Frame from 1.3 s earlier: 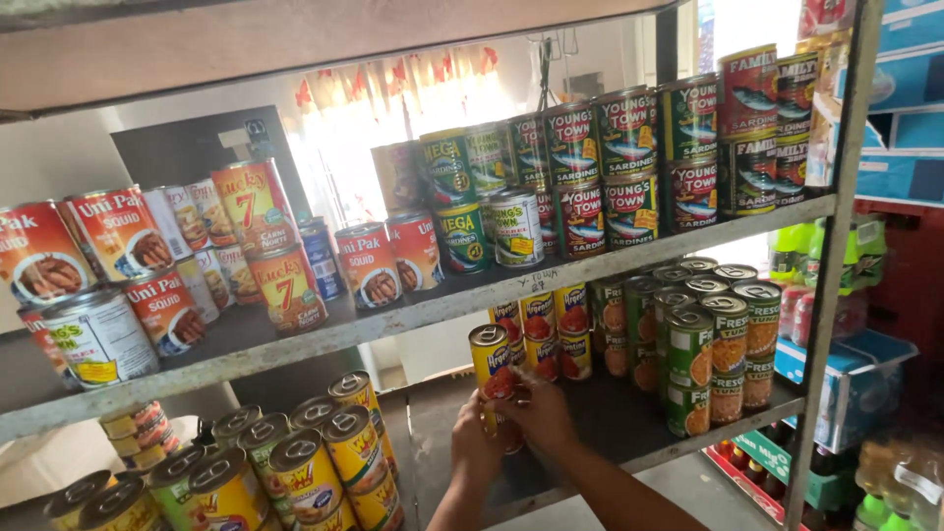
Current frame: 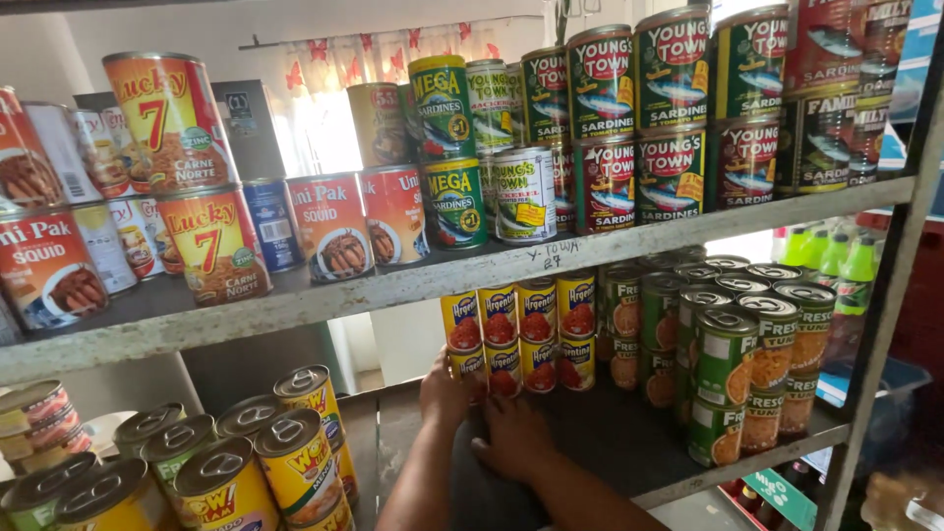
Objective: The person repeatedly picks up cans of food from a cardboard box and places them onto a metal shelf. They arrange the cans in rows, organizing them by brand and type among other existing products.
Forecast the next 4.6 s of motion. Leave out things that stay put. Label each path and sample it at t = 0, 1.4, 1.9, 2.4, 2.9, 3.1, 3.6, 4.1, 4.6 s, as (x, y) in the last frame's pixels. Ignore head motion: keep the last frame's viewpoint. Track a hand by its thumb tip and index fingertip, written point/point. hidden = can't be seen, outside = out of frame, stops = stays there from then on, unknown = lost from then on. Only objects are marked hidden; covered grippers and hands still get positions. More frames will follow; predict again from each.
yellow-orange Argentina can: hidden outside outside outside outside outside (460, 470) (455, 480) (448, 481)
yellow Argentina can with red meat picture: hidden outside outside outside outside outside (542, 433) (456, 416) (436, 416)
left hand: (475, 373)/(448, 343) outside outside outside outside outside (485, 497)/(440, 449) (475, 502)/(447, 451) (471, 510)/(437, 451)
right hand: (475, 445)/(488, 399) outside outside outside outside outside (528, 475)/(538, 409) (450, 457)/(462, 383) (451, 457)/(436, 416)

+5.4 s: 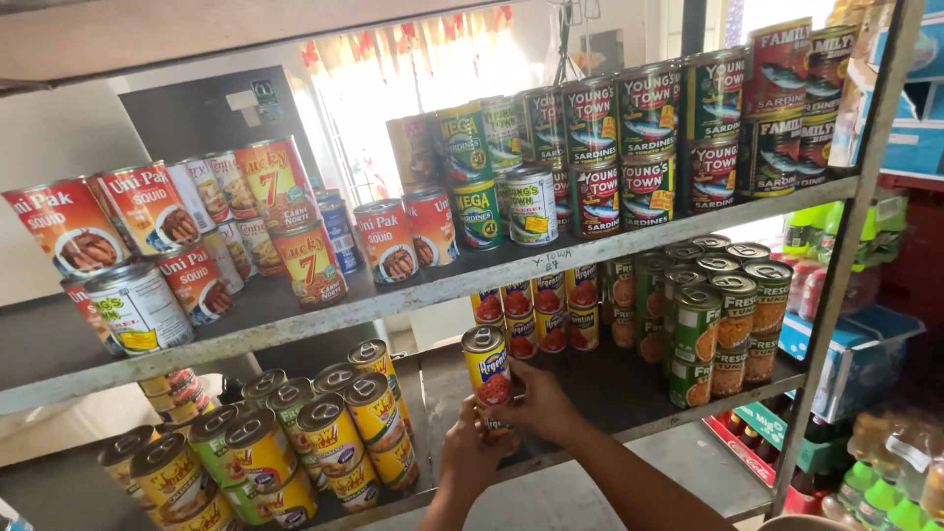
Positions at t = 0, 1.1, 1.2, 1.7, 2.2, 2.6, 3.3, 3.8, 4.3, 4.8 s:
yellow-orange Argentina can: (496, 420) (476, 375) (474, 366) (469, 348) (466, 350) (472, 358) stops
yellow Argentina can with red meat picture: (488, 366) (464, 326) (463, 321) (461, 310) (464, 317) stops
left hand: (515, 438)/(484, 396) (484, 389)/(458, 360) (479, 380)/(457, 355) (465, 351)/(455, 339) (473, 363)/(443, 333) (483, 393)/(467, 382) outside outside outside outside
right hand: (487, 412)/(487, 369) (493, 398)/(487, 354) (493, 400)/(486, 357) (491, 410)/(481, 364) (491, 414)/(480, 360) (505, 416)/(493, 388) outside outside outside outside

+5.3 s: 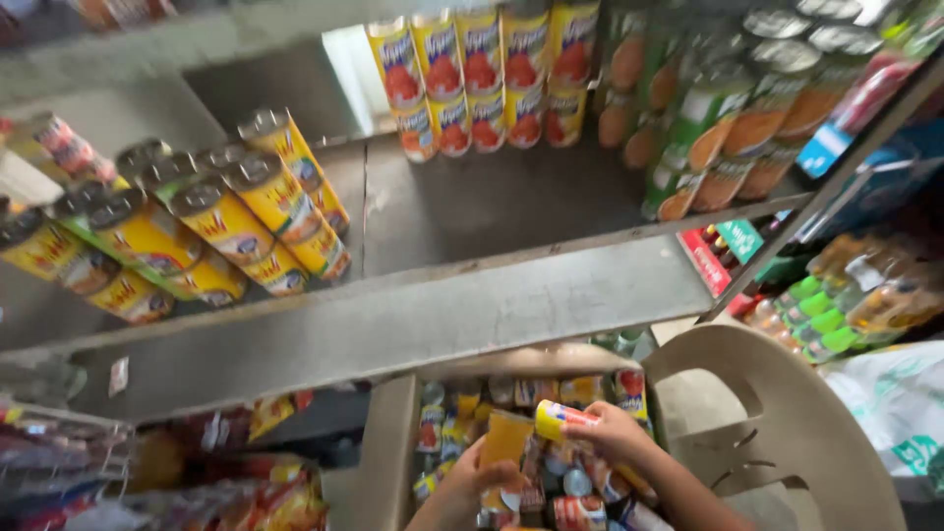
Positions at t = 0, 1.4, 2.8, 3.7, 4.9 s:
yellow-orange Argentina can: (504, 447) (426, 233) (379, 174) (369, 157) (373, 174)
yellow Argentina can with red meat picture: (566, 422) (379, 159) (340, 111) (347, 105) (341, 112)
left hand: (508, 462)/(521, 448) (457, 244)/(435, 186) (403, 178)/(367, 158) (390, 130)/(365, 115) (398, 145)/(358, 129)
right hand: (567, 434)/(586, 428) (414, 210)/(438, 126) (402, 186)/(410, 143) (399, 205)/(382, 150) (396, 184)/(391, 151)

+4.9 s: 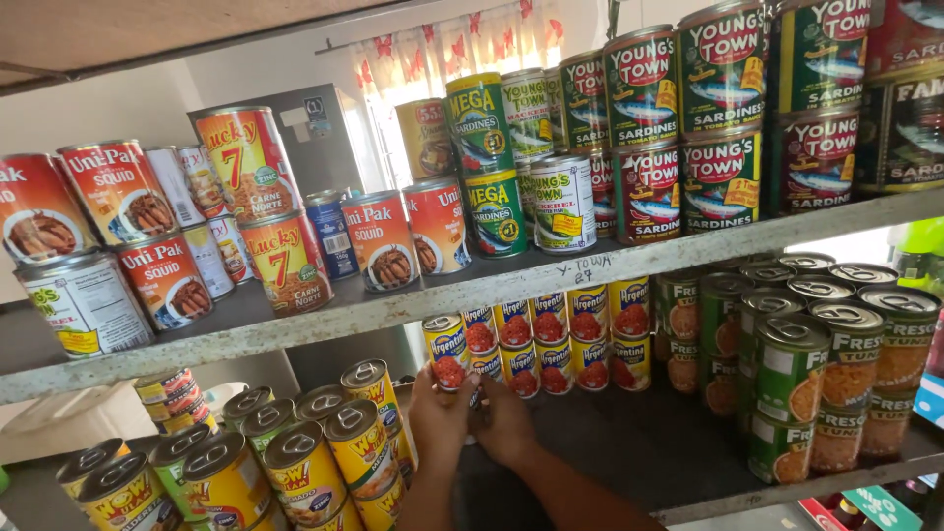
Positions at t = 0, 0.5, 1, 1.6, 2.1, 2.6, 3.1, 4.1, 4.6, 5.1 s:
yellow-orange Argentina can: (459, 404) (456, 401) (453, 381) (448, 376) (450, 376) (461, 393) stops
yellow Argentina can with red meat picture: (447, 353) (444, 350) (436, 332) (433, 332) (437, 331) (453, 356) stops
left hand: (474, 377)/(439, 363) (471, 377)/(420, 356) (456, 357)/(410, 337) (459, 352)/(410, 335) (463, 353)/(411, 333) (472, 368)/(415, 349) (562, 487)/(556, 447) outside outside outside
right hand: (467, 413)/(465, 382) (472, 397)/(479, 383) (462, 413)/(457, 395) (458, 423)/(449, 389) (461, 422)/(453, 386) (492, 406)/(485, 383) (567, 479)/(555, 464) outside outside outside

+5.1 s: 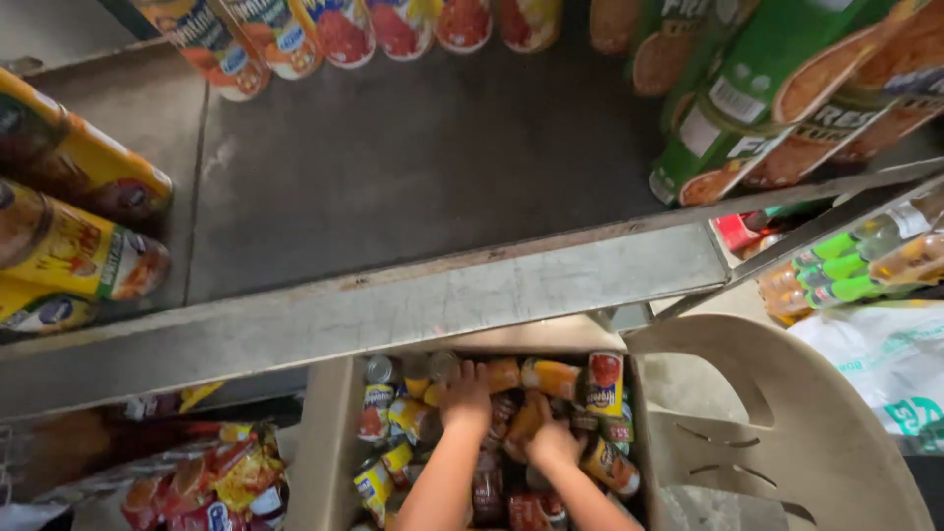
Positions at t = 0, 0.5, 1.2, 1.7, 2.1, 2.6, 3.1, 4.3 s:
yellow-orange Argentina can: (496, 375) (491, 381) (397, 451) (232, 339) (280, 223) (303, 235) (294, 256) (306, 248)
yellow Argentina can with red meat picture: (527, 423) (513, 431) (484, 436) (459, 398) (221, 185) (172, 142) (172, 136) (197, 143)
left hand: (482, 388)/(481, 366) (487, 409)/(480, 371) (375, 446)/(372, 401) (283, 342)/(215, 259) (312, 211)/(246, 154) (324, 279)/(310, 219) (321, 275)/(288, 221) (333, 263)/(293, 212)
right hand: (521, 443)/(540, 391) (508, 440)/(542, 379) (500, 408)/(485, 402) (444, 403)/(478, 317) (219, 251)/(306, 82) (208, 205)/(226, 25) (213, 239)/(248, 79) (212, 238)/(274, 118)

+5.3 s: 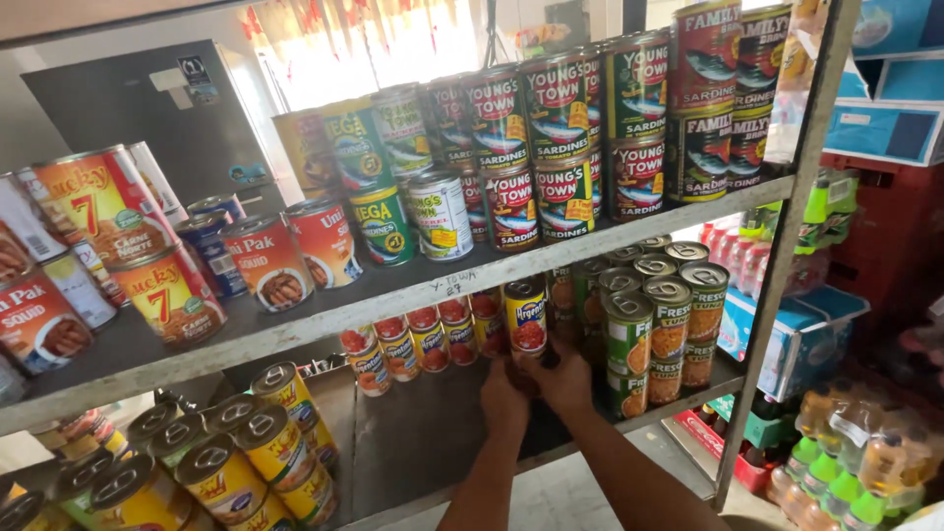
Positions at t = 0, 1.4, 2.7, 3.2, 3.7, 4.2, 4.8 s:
yellow-orange Argentina can: (527, 370) (529, 350) (538, 351) (538, 351) hidden hidden hidden
left hand: (525, 369)/(509, 357) (525, 359)/(512, 348) (519, 379)/(515, 356) outside outside outside outside
right hand: (516, 355)/(537, 333) (525, 350)/(549, 317) (551, 379)/(572, 336) outside outside outside outside

